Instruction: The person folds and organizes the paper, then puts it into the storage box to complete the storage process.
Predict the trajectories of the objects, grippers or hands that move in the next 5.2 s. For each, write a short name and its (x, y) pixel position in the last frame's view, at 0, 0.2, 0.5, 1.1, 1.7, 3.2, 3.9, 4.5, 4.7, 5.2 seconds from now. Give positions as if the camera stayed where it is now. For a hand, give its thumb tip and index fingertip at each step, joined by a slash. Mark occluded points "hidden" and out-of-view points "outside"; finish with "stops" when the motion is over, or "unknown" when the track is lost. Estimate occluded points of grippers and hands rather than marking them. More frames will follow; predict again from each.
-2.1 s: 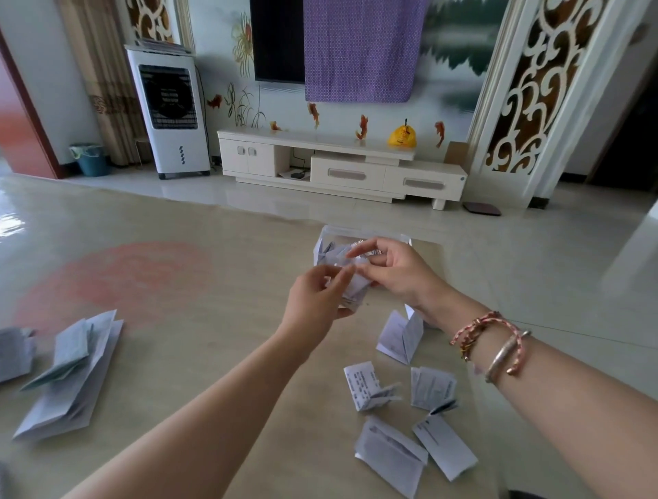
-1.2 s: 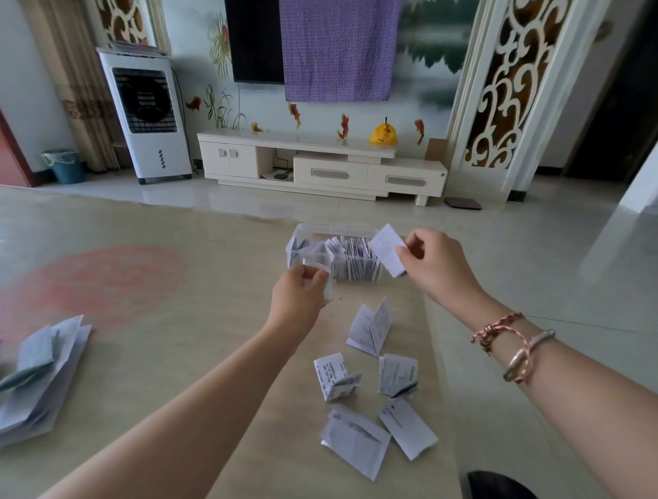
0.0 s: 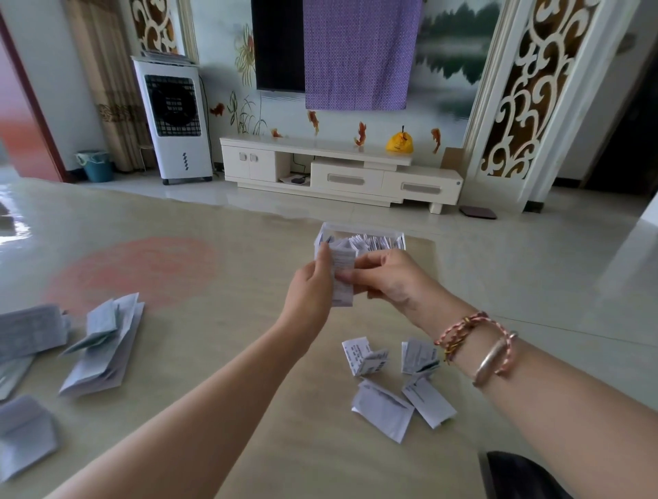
folded white paper slips: (342, 278) (336, 275) (338, 272) (348, 290) (336, 293) (301, 209) (315, 217) (327, 216) (328, 221) hidden
left hand: (329, 246)/(350, 267) (324, 251)/(341, 262) (330, 251)/(347, 251) (344, 285)/(342, 272) (326, 289)/(327, 273) (291, 204)/(295, 205) (307, 211)/(307, 212) (320, 212)/(315, 212) (322, 218)/(316, 216) (338, 234)/(342, 223)
right hand: (336, 276)/(342, 272) (327, 274)/(349, 260) (337, 275)/(334, 254) (352, 296)/(337, 263) (338, 290)/(335, 285) (335, 237)/(315, 234) (334, 243)/(334, 258) (341, 241)/(365, 248) (342, 243)/(362, 246) (345, 241)/(342, 249)

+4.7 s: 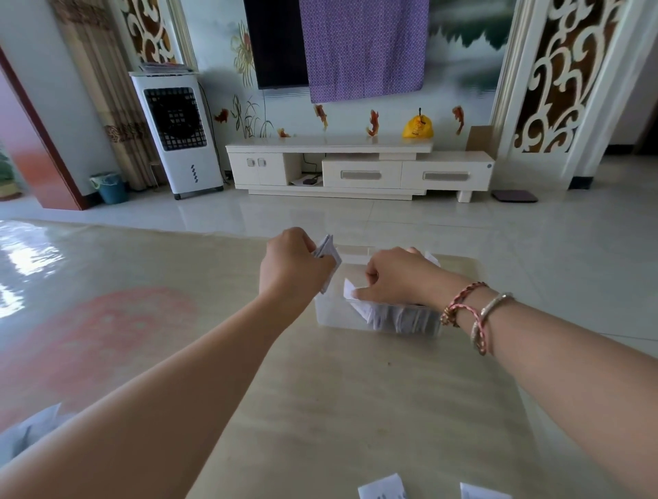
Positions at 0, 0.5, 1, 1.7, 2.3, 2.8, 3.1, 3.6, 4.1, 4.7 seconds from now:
small square folded paper: hidden hidden hidden hidden (353, 265) (367, 235) (378, 247) (395, 248) (409, 256) (392, 260)
left hand: (321, 257)/(312, 254) (346, 276)/(351, 257) (359, 277)/(349, 266) (352, 279)/(347, 268) (348, 278)/(343, 259) (362, 263)/(352, 264) (357, 266)/(351, 287) (368, 261)/(364, 273) (408, 271)/(391, 286) (344, 250)/(353, 249)
right hand: (353, 287)/(381, 289) (356, 282)/(353, 294) (365, 278)/(351, 291) (368, 277)/(364, 276) (370, 257)/(364, 262) (384, 226)/(383, 224) (394, 240)/(392, 235) (407, 230)/(397, 232) (423, 234)/(409, 234) (397, 237)/(388, 234)

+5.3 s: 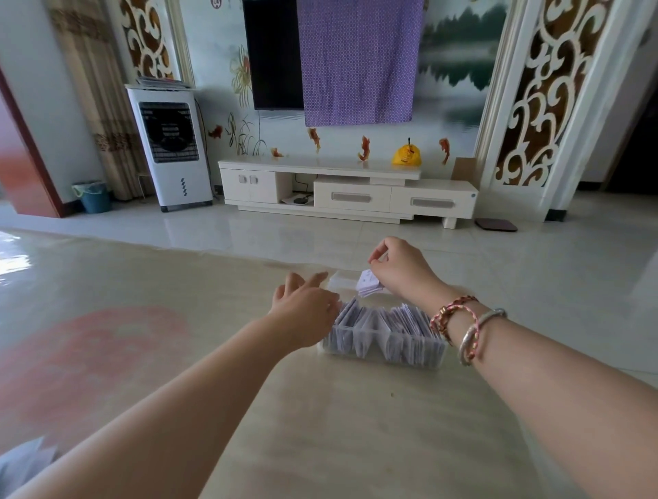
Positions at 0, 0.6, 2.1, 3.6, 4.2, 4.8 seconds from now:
folded paper with bold print: hidden hidden hidden outside outside (380, 420)
small square folded paper: (369, 282) (391, 285) hidden hidden hidden hidden
left hand: (340, 298)/(343, 303) (370, 312)/(370, 296) (379, 310)/(365, 315) (378, 298)/(369, 300) (342, 310)/(341, 316) outside
right hand: (377, 260)/(372, 261) (402, 264)/(396, 269) (366, 304)/(367, 298) (403, 278)/(423, 306) (399, 313)/(401, 330) outside

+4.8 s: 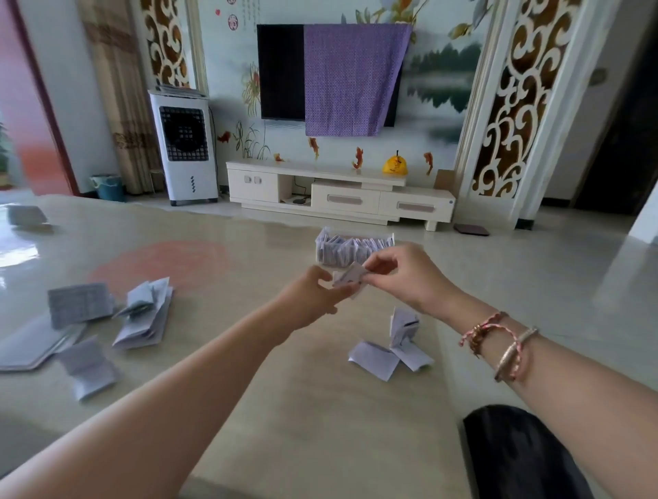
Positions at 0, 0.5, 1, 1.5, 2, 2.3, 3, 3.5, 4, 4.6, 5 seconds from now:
folded paper with bold print: (350, 277) (355, 306) hidden hidden hidden hidden hidden hidden hidden hidden hidden
folded paper with green edge: (404, 325) (402, 327) (347, 266) (289, 283) (261, 304) (217, 287) (111, 247) (73, 279) (85, 282) (128, 274) (125, 279)
wide folded white paper: (373, 359) (373, 359) (373, 359) (373, 359) (294, 292) (163, 291) (74, 293) (84, 295) (86, 302) (125, 300) (122, 306)
bunch of folded leaflets: (145, 312) (145, 312) (145, 312) (145, 312) (145, 312) (145, 312) (145, 312) (145, 312) (156, 303) (165, 275) (155, 274)
left hand: (357, 284)/(335, 282) (348, 303)/(348, 291) (338, 271)/(340, 260) (278, 291)/(270, 279) (253, 291)/(257, 302) (146, 286)/(137, 288) (70, 278)/(77, 283) (62, 280)/(45, 266) (64, 287)/(79, 276) (102, 291)/(100, 279) (100, 292)/(96, 283)
right hand: (359, 278)/(358, 276) (399, 335)/(403, 317) (352, 271)/(354, 262) (325, 312)/(339, 297) (294, 292)/(298, 286) (172, 286)/(168, 281) (111, 257)/(93, 256) (123, 330)/(116, 303) (148, 303)/(151, 305) (140, 272)/(128, 275) (126, 271)/(112, 270)

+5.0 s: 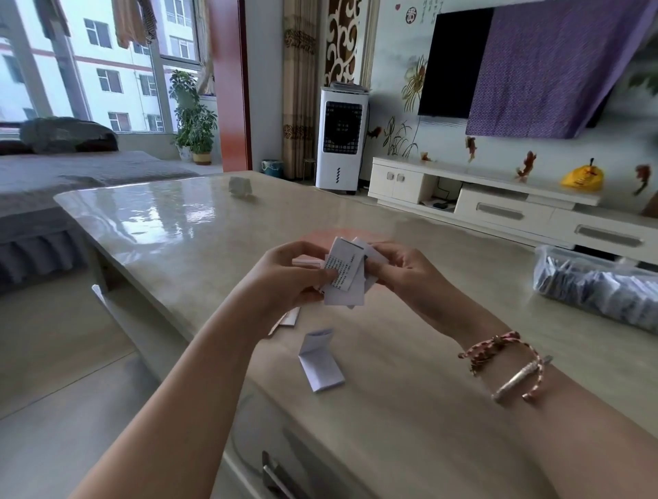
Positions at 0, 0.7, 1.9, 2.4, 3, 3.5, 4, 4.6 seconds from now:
bunch of folded leaflets: (370, 264) (299, 278) (273, 255) hidden hidden hidden hidden hidden
half-open folded white paper: (321, 360) (331, 251) hidden hidden hidden hidden hidden hidden
grey printed folded leaflet: hidden hidden (331, 263) (461, 270) (514, 319) (506, 329) (643, 249) (612, 239)
left hand: (336, 276)/(331, 264) (282, 287)/(284, 279) (270, 265)/(277, 257) (451, 272)/(458, 265) (507, 258)/(491, 267) (494, 283)/(493, 301) (570, 250)/(590, 255) (627, 263)/(590, 267)
right hand: (360, 258)/(344, 254) (331, 246)/(328, 241) (341, 252)/(345, 259) (466, 267)/(475, 264) (526, 326)/(496, 308) (509, 331)/(497, 316) (643, 253)/(650, 248) (620, 243)/(625, 236)

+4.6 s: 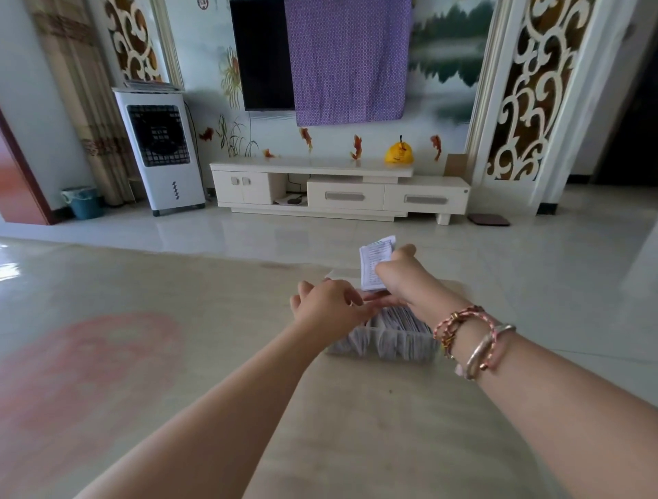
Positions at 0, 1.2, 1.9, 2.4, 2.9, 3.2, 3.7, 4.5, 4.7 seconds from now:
grey printed folded leaflet: (376, 263) (381, 287) (367, 307) hidden hidden hidden hidden hidden hidden
left hand: (387, 297)/(363, 302) (380, 328)/(340, 312) (355, 309)/(363, 303) (368, 289)/(360, 311) (382, 284)/(369, 284) (396, 290)/(377, 308) (410, 311)/(386, 306) (377, 280)/(374, 275) (334, 298)/(342, 293)
right hand: (382, 268)/(388, 254) (391, 282)/(408, 265) (364, 313)/(371, 300) (372, 302)/(369, 302) (391, 281)/(375, 287) (399, 276)/(382, 286) (398, 272)/(393, 290) (408, 289)/(405, 295) (389, 291)/(382, 290)

